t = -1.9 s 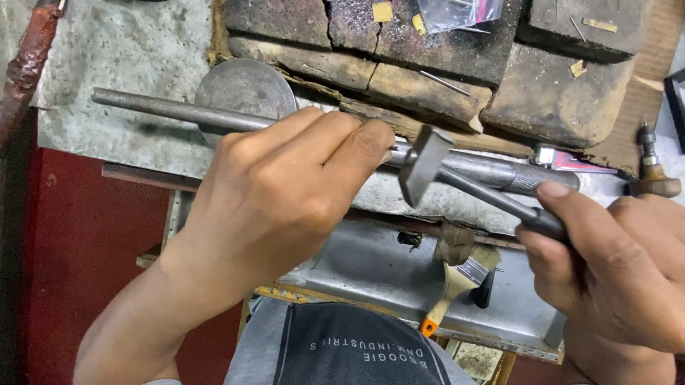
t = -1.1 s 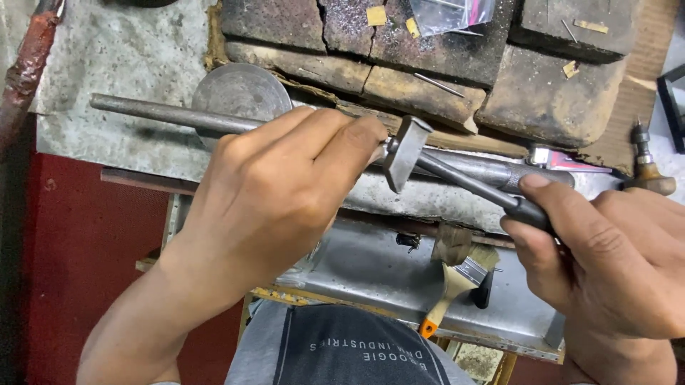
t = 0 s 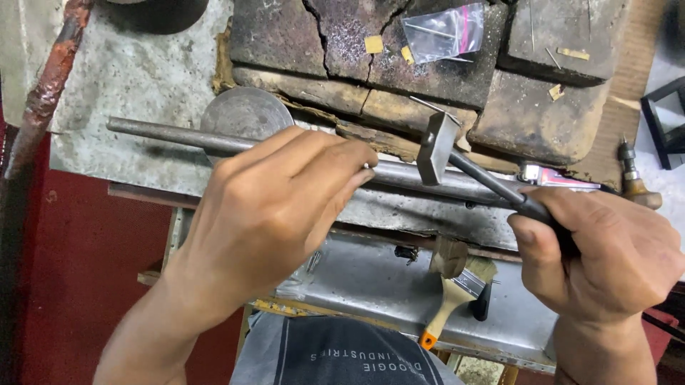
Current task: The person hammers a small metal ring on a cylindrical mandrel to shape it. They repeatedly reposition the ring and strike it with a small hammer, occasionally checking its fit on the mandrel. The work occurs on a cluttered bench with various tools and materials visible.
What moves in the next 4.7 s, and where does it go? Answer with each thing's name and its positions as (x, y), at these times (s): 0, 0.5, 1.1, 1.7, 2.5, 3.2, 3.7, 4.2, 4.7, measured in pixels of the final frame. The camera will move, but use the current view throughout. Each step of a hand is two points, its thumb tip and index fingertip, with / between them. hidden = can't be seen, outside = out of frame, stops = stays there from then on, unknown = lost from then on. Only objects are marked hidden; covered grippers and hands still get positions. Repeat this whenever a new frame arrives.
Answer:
small steel hammer with black handle: (487, 180) (480, 180) (472, 181) (483, 198) (477, 195) (457, 185) (484, 230) (379, 238) (361, 233)
long tapered steel ring mandrel: (345, 167) (343, 164) (337, 162) (337, 162) (337, 160) (336, 163) (346, 162) (341, 156) (327, 153)
gold ring: hidden hidden hidden hidden hidden (376, 166) (361, 162) (359, 159) (354, 154)
small thin metal punch: (367, 166) (373, 160) (379, 158) (380, 159) (378, 154) (376, 156) hidden hidden hidden
left hand: (363, 168)/(365, 157) (362, 157)/(363, 157) (367, 161)/(366, 164) (347, 155)/(366, 144) (366, 159)/(366, 141) (360, 163)/(363, 148) (346, 158)/(346, 146) (333, 180)/(344, 184) (325, 183)/(340, 181)
right hand: (524, 221)/(533, 191) (511, 219)/(529, 186) (504, 222)/(525, 182) (532, 236)/(537, 186) (523, 234)/(530, 186) (503, 223)/(518, 183) (475, 231)/(488, 208) (382, 182)/(378, 158) (385, 182)/(371, 155)

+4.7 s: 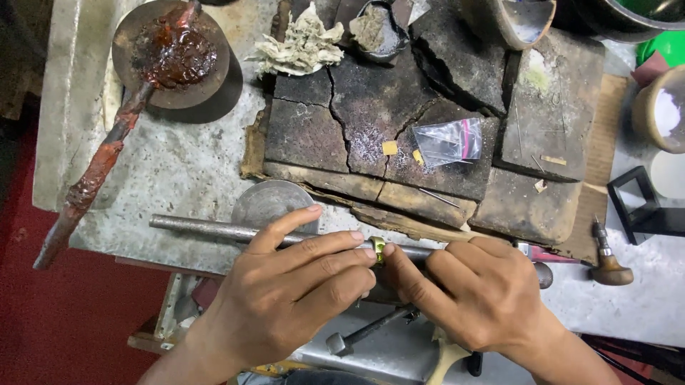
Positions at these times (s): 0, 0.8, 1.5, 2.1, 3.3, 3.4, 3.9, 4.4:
small steel hammer with black handle: (383, 322) (393, 330) (393, 336) (396, 335) (401, 316) (405, 315) (401, 328) (422, 320)
long tapered steel ring mandrel: (353, 248) (359, 250) (359, 250) (361, 251) (361, 247) stops
gold ring: (378, 250) (381, 249) (382, 252) (382, 255) (390, 255) (395, 254) (397, 249) (400, 260)
small thin metal punch: hidden hidden hidden (356, 318) (379, 297) (381, 296) (379, 286) (387, 303)
left hand: (358, 286)/(368, 279) (366, 287)/(370, 280) (373, 290)/(373, 284) (369, 296)/(371, 290) (377, 288)/(384, 280) (380, 277)/(387, 273) (384, 273)/(391, 271) (392, 289)/(396, 277)
right hand: (403, 272)/(390, 247) (408, 285)/(383, 258) (400, 273)/(385, 265) (400, 277)/(402, 258) (416, 265)/(420, 240) (416, 263)/(422, 236) (414, 277)/(398, 261) (432, 262)/(433, 254)

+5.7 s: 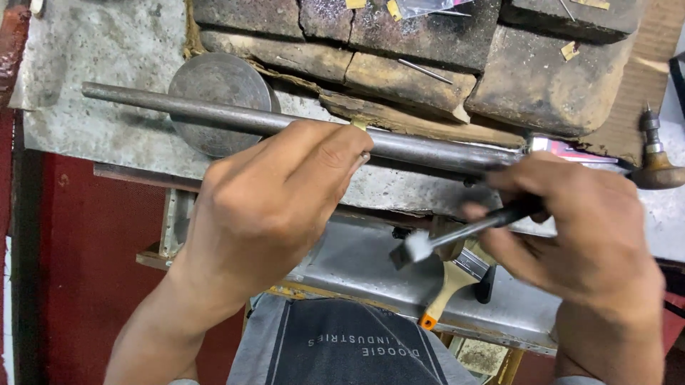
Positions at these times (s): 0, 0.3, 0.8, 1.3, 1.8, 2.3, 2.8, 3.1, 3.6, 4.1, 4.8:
small steel hammer with black handle: (468, 230) (458, 182) (454, 218) (453, 226) (447, 221) (441, 219) (427, 211) (442, 230) (439, 264) (471, 258) (517, 266)
long tapered steel ring mandrel: (321, 133) (320, 128) (333, 130) (341, 127) (337, 126) (334, 128) (344, 129) (360, 135) (356, 185) (350, 167) (384, 153)
gold ring: (360, 126) (360, 122) (361, 124) hidden hidden hidden (362, 134) (362, 134) (346, 192) (224, 175) (107, 135)
small thin metal punch: (365, 155) (367, 151) (351, 140) (354, 123) (361, 116) (376, 124) hidden hidden hidden (220, 199) (71, 151)
left hand: (358, 143)/(361, 137) (352, 134)/(362, 137) (350, 139)/(356, 131) (354, 128)/(358, 111) (362, 122)/(361, 108) (354, 128)/(365, 118) (326, 131)/(344, 119) (280, 225)/(301, 227) (353, 204)/(339, 178) (239, 184)/(211, 160) (152, 153)/(91, 147)
right hand: (468, 214)/(493, 180) (505, 203)/(517, 150) (450, 186)/(516, 185) (464, 171)/(524, 192) (461, 168)/(510, 186) (460, 169)/(506, 183) (461, 162)/(501, 182) (464, 165)/(516, 196) (456, 205)/(505, 225) (476, 203)/(525, 220) (513, 206)/(558, 245)

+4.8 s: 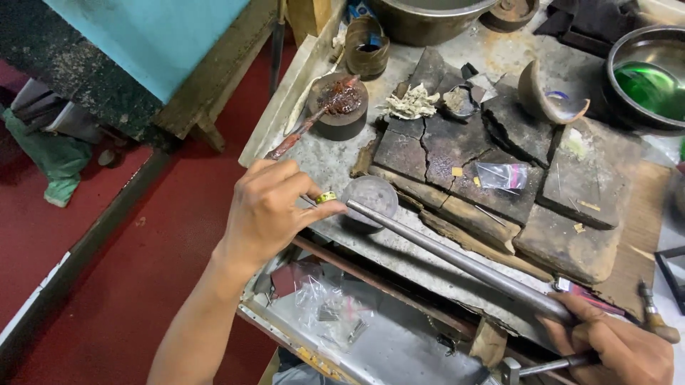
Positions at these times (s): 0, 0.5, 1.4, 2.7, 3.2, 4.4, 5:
small steel hammer with black handle: (551, 366) (551, 367) (544, 368) (479, 315) (493, 322) stops
long tapered steel ring mandrel: (455, 258) (457, 255) (454, 255) (438, 239) (444, 247) stops
gold ring: (325, 198) (333, 192) hidden (439, 228) (452, 235) (463, 219) (463, 222)
small thin metal punch: (307, 200) (312, 194) hidden hidden (424, 253) hidden (430, 221)
left hand: (345, 213)/(312, 201) (348, 204)/(321, 199) (379, 198)/(346, 207) (466, 258)/(412, 232) (434, 257)/(445, 223) (451, 224)/(454, 232) (420, 212)/(432, 216)
right hand: (548, 316)/(583, 354) (553, 318)/(593, 350) (552, 319)/(582, 351) (494, 276)/(530, 299) (516, 277)/(538, 292) (512, 282)/(537, 298) (516, 280)/(537, 292)

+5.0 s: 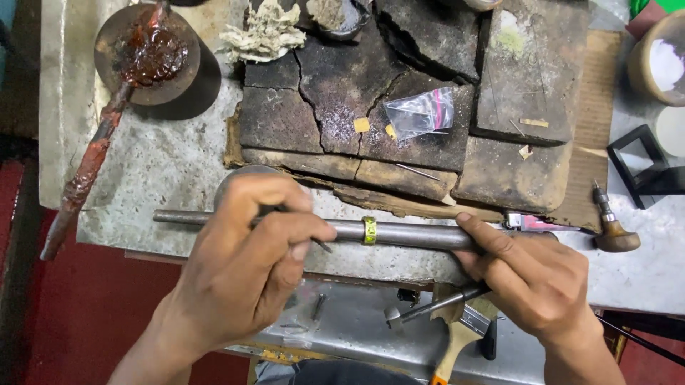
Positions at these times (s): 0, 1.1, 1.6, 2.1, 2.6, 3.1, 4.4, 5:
small steel hammer with black handle: (439, 305) (356, 303) (356, 306) (357, 303) (395, 303) (450, 314) (458, 298) (447, 281)
long tapered steel ring mandrel: (366, 232) (331, 221) (332, 227) (331, 227) (343, 231) (343, 239) (330, 241) (332, 240)
gold ring: (369, 230) (350, 212) (360, 221) (359, 220) (360, 226) hidden hidden hidden
small thin metal punch: (322, 245) (332, 231) (345, 241) (357, 250) (367, 258) (376, 259) (371, 258) (369, 254)
left hand: (300, 243)/(327, 229) (292, 309)/(354, 219) (342, 238)/(351, 232) (337, 238)/(352, 231) (358, 245)/(369, 243) (359, 234)/(368, 248) (350, 224)/(358, 242) (356, 226)/(365, 235)
right hand: (461, 249)/(485, 254) (381, 260)/(378, 237) (394, 258)/(384, 242) (403, 255)/(383, 242) (423, 257)/(421, 240) (460, 270)/(480, 262) (501, 329)/(511, 281) (489, 325)/(494, 283)

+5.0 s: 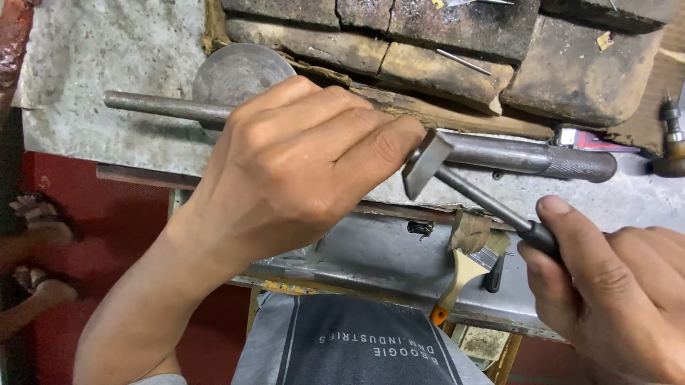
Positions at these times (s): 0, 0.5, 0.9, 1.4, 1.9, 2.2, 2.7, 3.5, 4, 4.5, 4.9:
small steel hammer with black handle: (487, 203) (510, 201) (491, 193) (502, 199) (527, 226) (487, 191) (496, 201) (512, 198) (496, 189) (509, 198) (482, 192)
small thin metal punch: (413, 154) (411, 142) (411, 139) (411, 134) (413, 140) (412, 138) (409, 134) (406, 128) (405, 132) (404, 137) hidden
left hand: (398, 114)/(407, 129) (391, 111)/(394, 130) (394, 107)/(406, 113) (389, 109)/(399, 126) (385, 109)/(396, 131) (393, 112)/(410, 114) (385, 112)/(397, 121) (398, 122)/(403, 116) (400, 118)/(403, 115) (398, 132)/(392, 130) (395, 119)/(399, 121)
right hand: (538, 251)/(547, 203) (562, 246)/(578, 192) (545, 246)/(556, 191) (553, 248)/(560, 198) (565, 263)/(592, 203) (537, 242)/(547, 193) (547, 251)/(563, 190) (563, 248)/(581, 187) (545, 240)/(553, 186) (558, 250)/(569, 193) (537, 242)/(546, 191)

